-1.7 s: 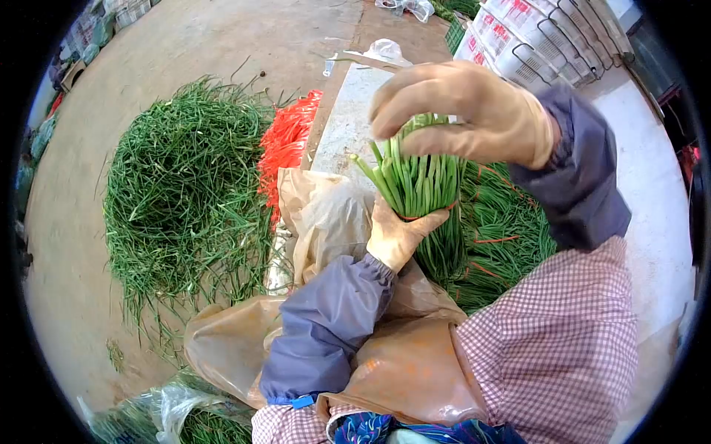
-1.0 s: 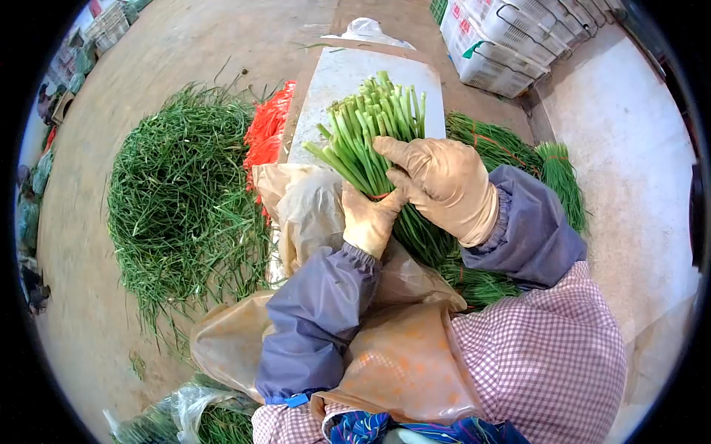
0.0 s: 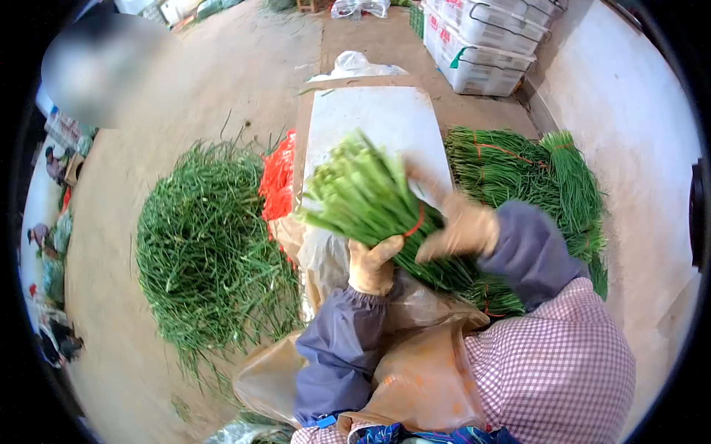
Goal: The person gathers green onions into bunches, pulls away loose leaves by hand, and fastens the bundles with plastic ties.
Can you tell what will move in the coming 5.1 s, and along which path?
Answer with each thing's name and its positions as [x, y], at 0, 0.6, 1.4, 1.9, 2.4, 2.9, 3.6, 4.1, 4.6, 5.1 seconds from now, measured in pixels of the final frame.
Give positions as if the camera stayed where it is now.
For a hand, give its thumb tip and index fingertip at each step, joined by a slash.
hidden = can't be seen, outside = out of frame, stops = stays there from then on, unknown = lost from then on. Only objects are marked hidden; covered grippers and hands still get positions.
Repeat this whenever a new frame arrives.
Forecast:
green onion bundle with red tie: [402, 225] [563, 217] [551, 167] [544, 156] [406, 153] hidden hidden hidden hidden hidden
left hand: [401, 240]/[386, 200] [486, 210]/[458, 186] [394, 181]/[374, 175] [308, 247]/[297, 222] [279, 348]/[262, 327] [267, 367]/[251, 348] outside outside outside outside
right hand: [421, 238]/[414, 153] [540, 214]/[543, 189] [547, 188]/[559, 174] [549, 172]/[554, 156] [279, 188]/[282, 181] [264, 184]/[266, 182] [331, 142]/[332, 131] outside outside outside

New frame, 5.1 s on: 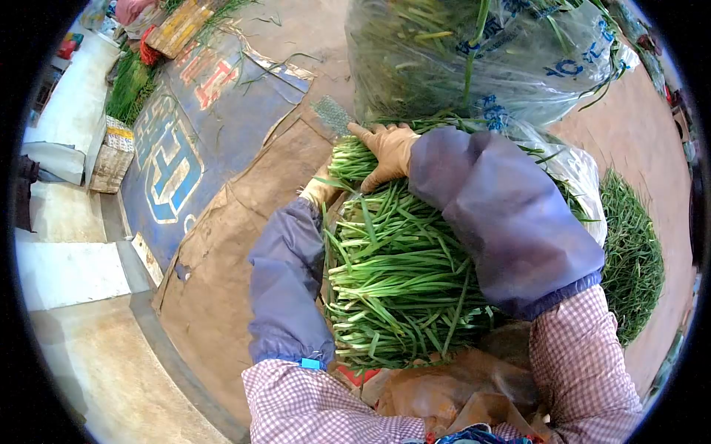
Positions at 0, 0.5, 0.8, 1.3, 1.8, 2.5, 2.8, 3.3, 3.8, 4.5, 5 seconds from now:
slim bunch of green onions: [372, 161] [399, 110] [469, 108] [472, 119] [661, 199] outside [583, 433] [548, 376] [619, 377] [590, 411] [584, 407]
left hand: [358, 172]/[363, 150] [379, 124]/[374, 91] [402, 117]/[387, 57] [491, 178]/[475, 127] [457, 198]/[439, 159] unknown
right hand: [367, 193]/[354, 123] [383, 144]/[373, 100] [437, 130]/[428, 80] [450, 145]/[449, 80] unknown

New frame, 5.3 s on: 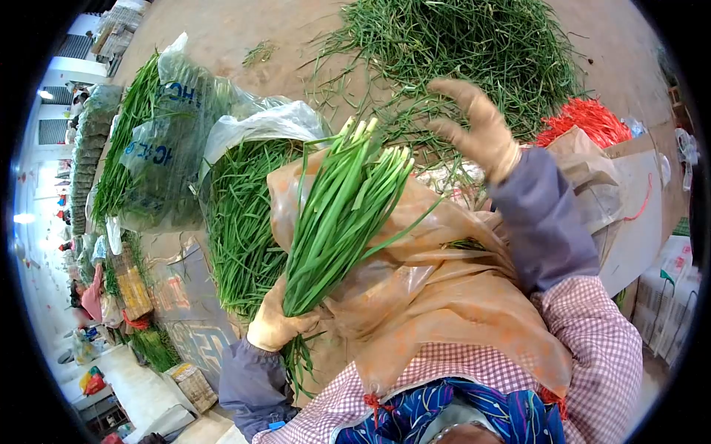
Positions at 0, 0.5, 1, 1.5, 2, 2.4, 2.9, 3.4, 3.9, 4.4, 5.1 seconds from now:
slim bunch of green onions: [336, 224] [350, 236] [356, 240] [360, 241] [365, 244] [372, 246] [358, 239] [344, 231] [326, 232] [322, 230] [353, 235]
loose green onion leaf: [402, 233] [410, 244] [417, 255] [420, 258] [422, 256] [429, 255] [419, 255] [415, 260] hidden hidden hidden
left hand: [323, 316]/[308, 268] [321, 314]/[310, 270] [324, 316]/[312, 269] [331, 311]/[313, 265] [334, 312]/[317, 264] [329, 312]/[319, 261] [337, 314]/[313, 264] [345, 318]/[330, 282] [334, 330]/[338, 316] [338, 330]/[343, 316] [351, 316]/[336, 285]
right hand: [435, 126]/[435, 93] [447, 78]/[440, 71] [439, 66]/[439, 67] [412, 134]/[408, 122] [393, 142]/[401, 137] [405, 183]/[403, 161] [470, 82]/[472, 71] [446, 229]/[435, 219] [421, 170]/[412, 157] [385, 168]/[380, 152] [423, 159]/[416, 132]

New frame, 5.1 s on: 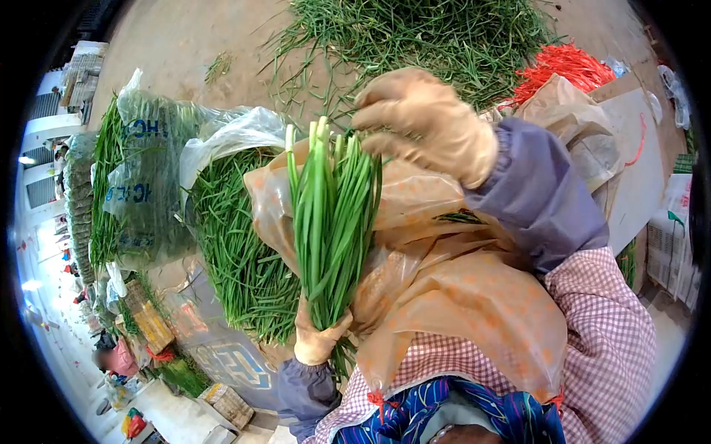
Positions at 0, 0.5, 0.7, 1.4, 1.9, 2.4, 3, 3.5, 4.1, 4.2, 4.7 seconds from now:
slim bunch of green onions: [333, 233] [344, 241] [346, 237] [368, 226] [377, 255] [383, 250] [410, 222] [406, 241] [409, 234] [413, 227] [400, 210]
long yellowish onion leaf: hidden hidden hidden hidden hidden hidden [422, 249] [407, 255] [368, 177] [348, 159] [463, 34]
left hand: [347, 316]/[327, 286] [347, 316]/[310, 272] [346, 317]/[309, 273] [340, 310]/[324, 268] [338, 327]/[313, 279] [333, 206]/[335, 185] [407, 216]/[430, 203] [406, 221]/[423, 205] [412, 240]/[425, 208] [429, 252]/[428, 209] [423, 246]/[418, 209]
right hand: [373, 144]/[363, 115] [364, 183]/[347, 167] [367, 161]/[352, 152] [422, 139]/[354, 149] [400, 147]/[359, 149] [413, 145]/[378, 148] [430, 106]/[396, 101] [434, 220]/[409, 208] [419, 134]/[403, 128] [418, 93]/[403, 98] [489, 61]/[498, 27]

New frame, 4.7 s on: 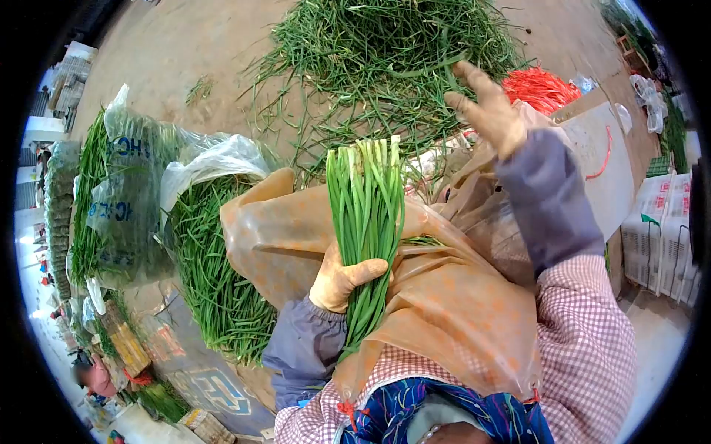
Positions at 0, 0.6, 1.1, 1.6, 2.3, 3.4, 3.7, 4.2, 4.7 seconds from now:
slim bunch of green onions: [367, 233] [376, 237] [375, 237] [383, 212] [624, 255] hidden hidden hidden hidden
thick bunch of green onions: hidden hidden hidden hidden hidden [207, 322] [205, 321] [185, 294] [196, 310]
left hand: [388, 264]/[384, 232] [351, 238]/[380, 225] [367, 249]/[388, 229] [396, 242]/[381, 214] [482, 266]/[497, 232] [223, 351]/[211, 343] [212, 346]/[198, 334] [199, 364]/[188, 361] [205, 338]/[191, 331]
right hand: [451, 94]/[460, 60] [390, 103]/[388, 96] [372, 141]/[374, 131] [392, 249]/[385, 187] [612, 149]/[614, 136] [223, 319]/[195, 325] [219, 302]/[197, 306] [197, 295]/[183, 291] [209, 299]/[188, 298]

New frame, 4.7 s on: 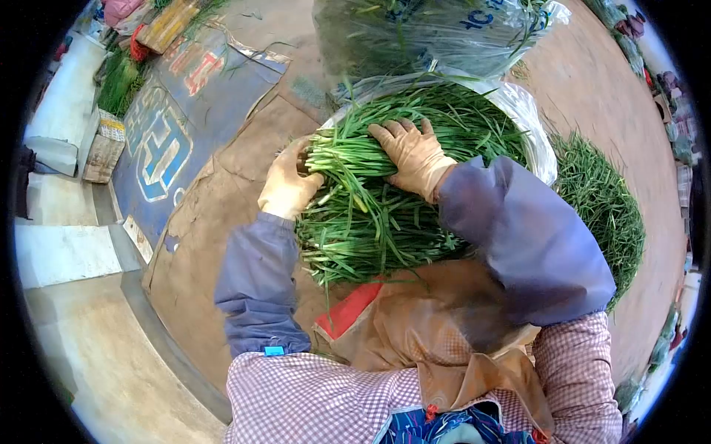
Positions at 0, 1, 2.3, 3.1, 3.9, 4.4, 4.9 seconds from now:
thick bunch of green onions: [369, 153] [422, 121] [405, 113] [447, 131] [666, 258] [539, 333] [551, 366]
left hand: [318, 173]/[310, 140] [431, 157]/[383, 126] [356, 130]/[336, 117] [414, 115]/[423, 97] [430, 121]/[408, 98] [586, 382]/[620, 314] [607, 388]/[641, 314]
right hand: [389, 171]/[378, 132] [420, 145]/[416, 108] [399, 117]/[392, 72] [417, 140]/[417, 104] unknown

